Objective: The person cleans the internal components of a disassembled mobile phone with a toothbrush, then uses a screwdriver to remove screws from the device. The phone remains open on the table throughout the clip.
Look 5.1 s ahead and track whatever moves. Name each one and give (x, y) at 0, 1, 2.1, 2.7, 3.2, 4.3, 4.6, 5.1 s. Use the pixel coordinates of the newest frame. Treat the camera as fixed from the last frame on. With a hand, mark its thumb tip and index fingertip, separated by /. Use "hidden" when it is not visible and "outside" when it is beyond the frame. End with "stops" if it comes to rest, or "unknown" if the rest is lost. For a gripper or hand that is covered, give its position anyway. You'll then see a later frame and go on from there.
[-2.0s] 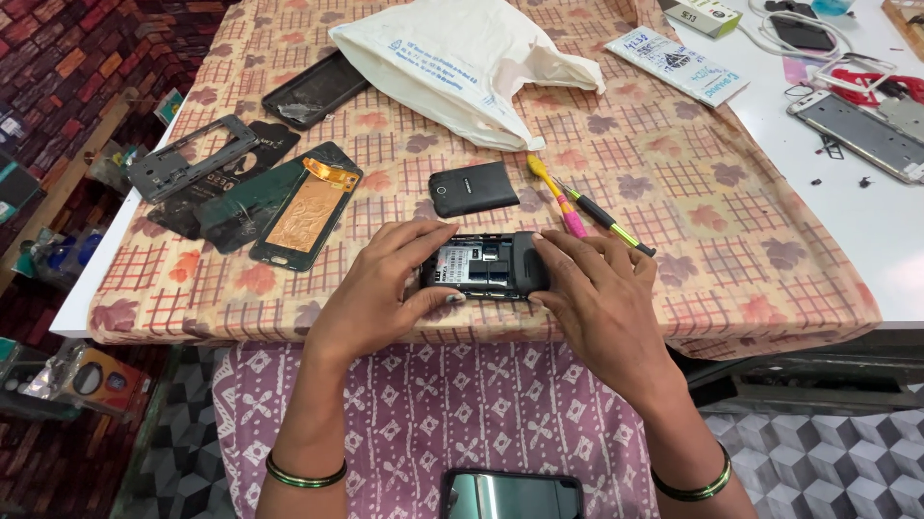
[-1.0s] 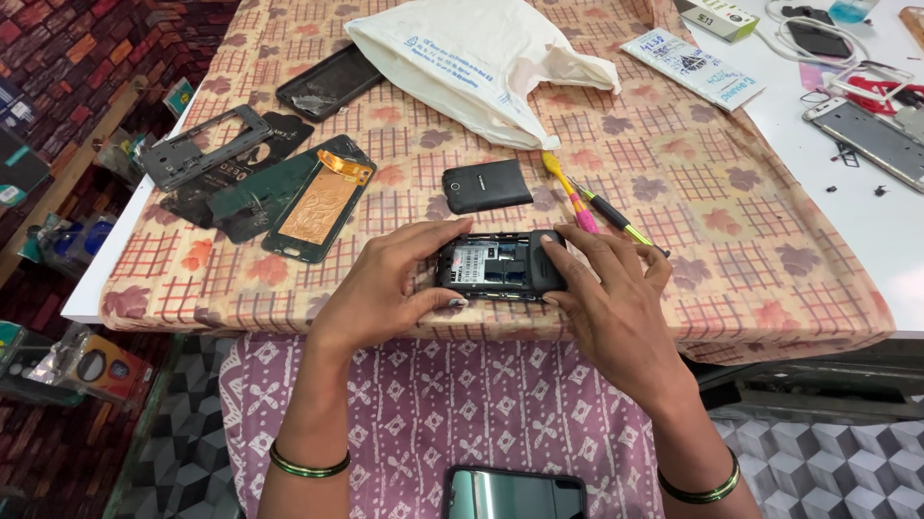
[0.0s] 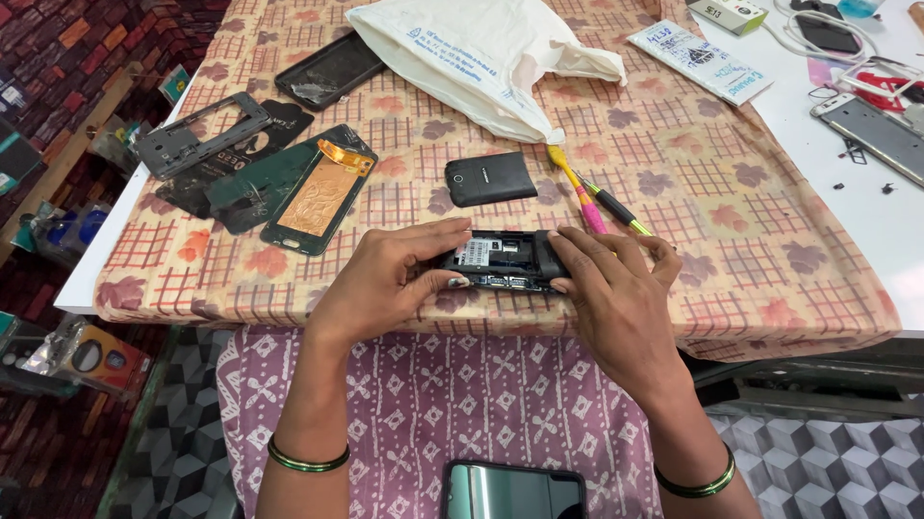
green and black screwdriver: (621, 212) (621, 212) (621, 212) (621, 212) (617, 211) (578, 269) (568, 272) (568, 236)
left hand: (450, 277)/(471, 234) (454, 291)/(468, 235) (457, 280)/(468, 244) (451, 282)/(467, 223) (454, 283)/(468, 232) (482, 263)/(497, 249) (471, 261)/(467, 244) (486, 264)/(489, 253)
right hand: (556, 278)/(558, 233) (567, 297)/(558, 247) (564, 291)/(557, 249) (648, 252)/(627, 217) (635, 248)/(637, 221) (650, 272)/(656, 264) (633, 271)/(636, 262) (589, 232)/(602, 194)

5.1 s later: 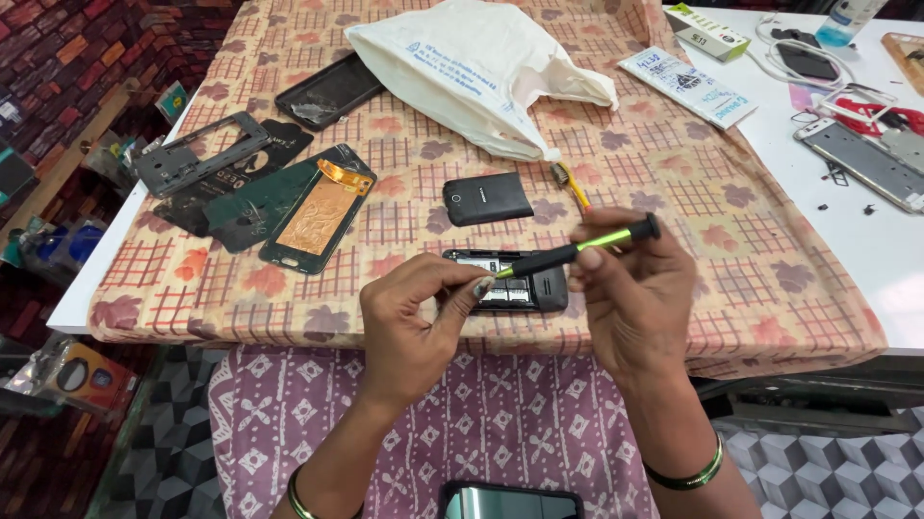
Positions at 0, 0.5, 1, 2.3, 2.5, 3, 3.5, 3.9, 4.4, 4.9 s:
black phone with open back: (502, 283) (502, 280) (511, 274) (515, 270) (514, 269) (513, 267) (511, 268) (508, 270) (498, 274) (498, 274)
green and black screwdriver: (563, 255) (594, 196) (582, 210) (597, 203) (599, 201) (560, 226) (553, 236) (538, 243) (521, 240) (518, 230)
left hand: (483, 281)/(485, 271) (468, 312)/(443, 245) (481, 311)/(452, 240) (483, 302)/(485, 243) (479, 301)/(482, 244) (483, 302)/(483, 241) (483, 302)/(483, 241) (482, 303)/(482, 243) (487, 242)/(489, 187) (521, 222)/(519, 190)
right hand: (583, 251)/(596, 213) (586, 176)/(573, 194) (544, 228)/(543, 222) (568, 213)/(573, 207) (571, 207)/(576, 209) (528, 251)/(537, 240) (522, 263)/(529, 250) (517, 272)/(513, 233) (514, 267)/(504, 255) (506, 276)/(500, 253)

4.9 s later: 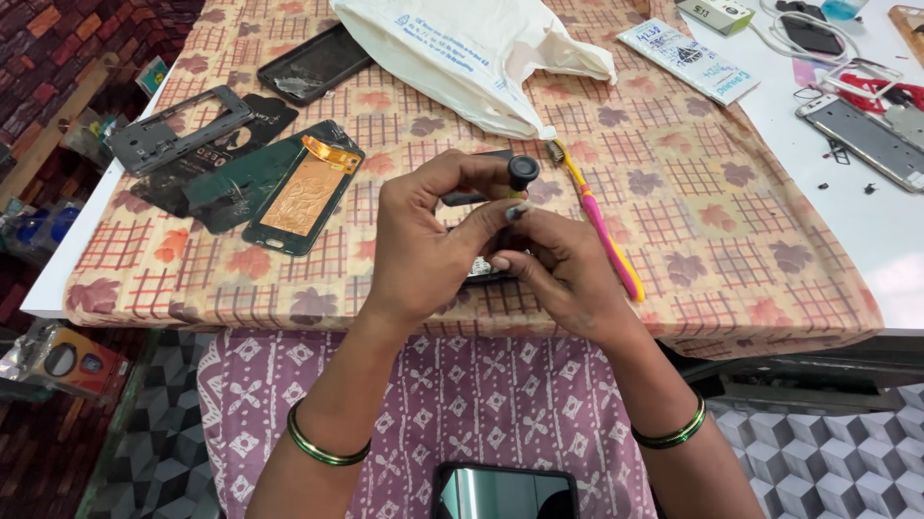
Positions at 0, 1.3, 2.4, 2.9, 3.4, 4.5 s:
green and black screwdriver: (513, 211) (515, 222) (508, 228) (515, 228) (549, 211) (588, 209)
left hand: (515, 202)/(513, 169) (509, 225)/(521, 201) (529, 248)/(516, 211) (507, 246)/(516, 205) (469, 296)/(452, 224) (466, 294)/(453, 227)
right hand: (500, 258)/(494, 235) (502, 261)/(496, 220) (507, 253)/(512, 232) (503, 253)/(506, 241) (512, 237)/(515, 237) (551, 215)/(552, 203)

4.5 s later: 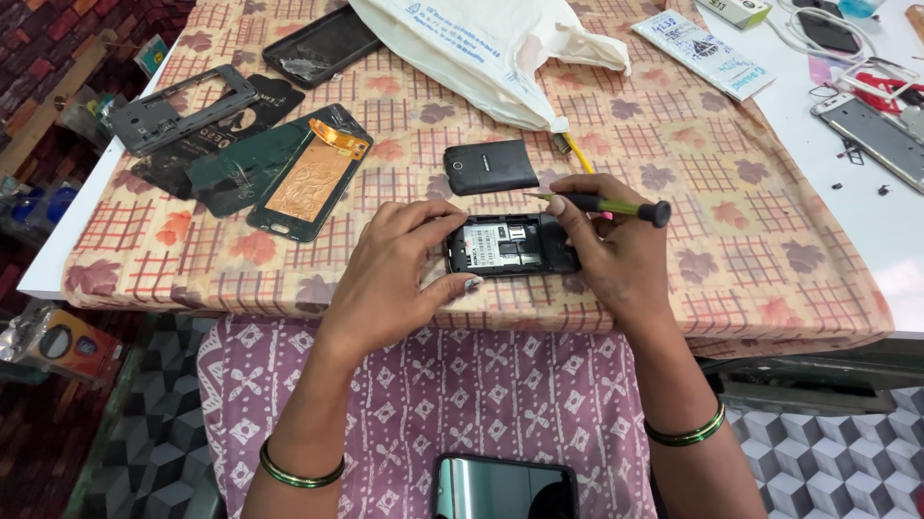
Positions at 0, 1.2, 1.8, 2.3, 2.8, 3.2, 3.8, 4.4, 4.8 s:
black phone with open back: (513, 245) (512, 245) (514, 244) (515, 243) (515, 242) (516, 243) (525, 240) (529, 240) (540, 248)
green and black screwdriver: (595, 203) (577, 208) (581, 207) (583, 210) (574, 216) (584, 204) (615, 207) (637, 220) (622, 208)
left hand: (469, 286)/(458, 218) (472, 285)/(461, 217) (474, 285)/(463, 217) (475, 285)/(464, 218) (478, 283)/(464, 218) (480, 283)/(464, 220) (494, 302)/(467, 213) (476, 279)/(475, 223) (493, 295)/(488, 240)
right hand: (558, 209)/(559, 197) (546, 204)/(549, 192) (545, 203)/(549, 189) (547, 209)/(551, 194) (543, 212)/(542, 200) (553, 196)/(557, 188) (579, 207)/(570, 194) (593, 193)/(589, 174) (595, 183)/(597, 182)

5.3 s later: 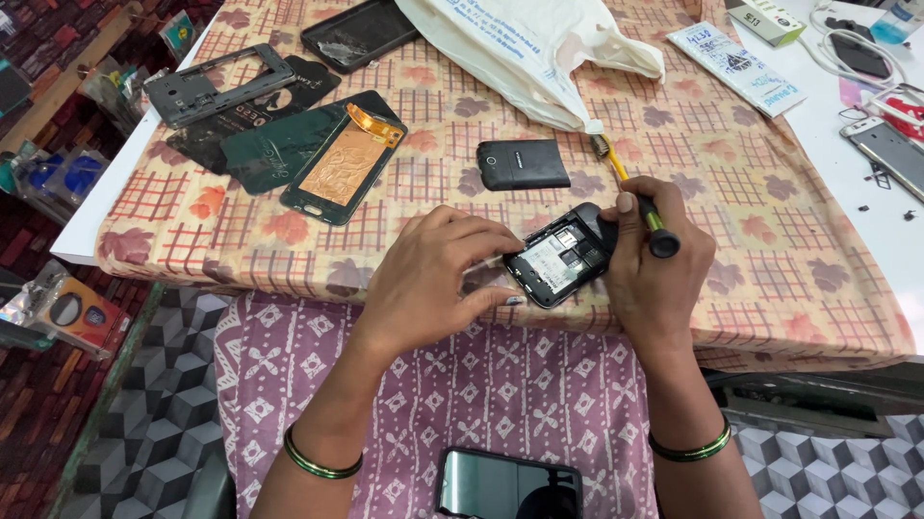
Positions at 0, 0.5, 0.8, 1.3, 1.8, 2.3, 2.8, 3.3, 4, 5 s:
black phone with open back: (562, 255) (550, 266) (539, 289) (523, 259) (515, 261) (516, 260) (509, 247) (517, 261) (506, 252) (509, 251)
green and black screwdriver: (650, 215) (638, 223) (622, 234) (665, 216) (653, 229) (622, 262) (623, 248) (660, 207) (614, 223) (580, 217)
left hand: (510, 298)/(514, 249) (519, 329)/(500, 254) (546, 367)/(496, 293) (573, 323)/(503, 284) (491, 318)/(473, 181) (500, 335)/(472, 200) (514, 315)/(453, 204) (498, 300)/(484, 197) (494, 295)/(480, 220) (547, 236)/(553, 184)
right hand: (626, 187)/(626, 188) (609, 200)/(610, 197) (580, 216)/(577, 208) (638, 201)/(615, 196) (607, 231)/(601, 220) (584, 278)/(573, 274) (575, 265)/(572, 258) (622, 214)/(610, 211) (566, 253)/(580, 236) (566, 248)/(566, 221)

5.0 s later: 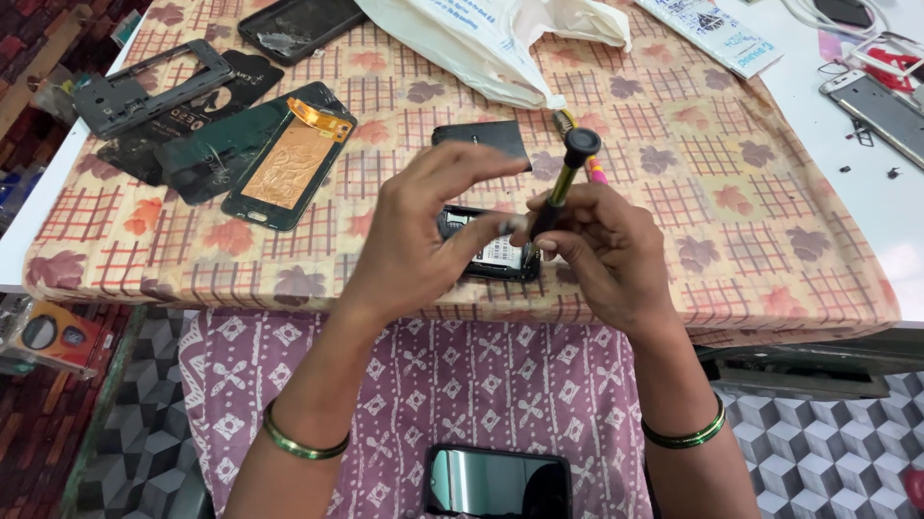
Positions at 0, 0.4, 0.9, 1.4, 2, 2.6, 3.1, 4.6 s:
green and black screwdriver: (556, 199) (540, 189) (564, 189) (549, 187) (563, 175) (565, 187) (562, 191) (611, 210)
left hand: (520, 222)/(523, 167) (542, 190)/(562, 156) (584, 211)/(569, 171) (562, 202)/(569, 180) (535, 206)/(527, 176) (484, 284)/(482, 207) stops
right hand: (543, 232)/(542, 204) (540, 232)/(523, 191) (546, 227)/(560, 203) (529, 243)/(529, 213) (547, 225)/(546, 186) (546, 233)/(543, 199) (543, 238)/(543, 205) (552, 226)/(563, 226)

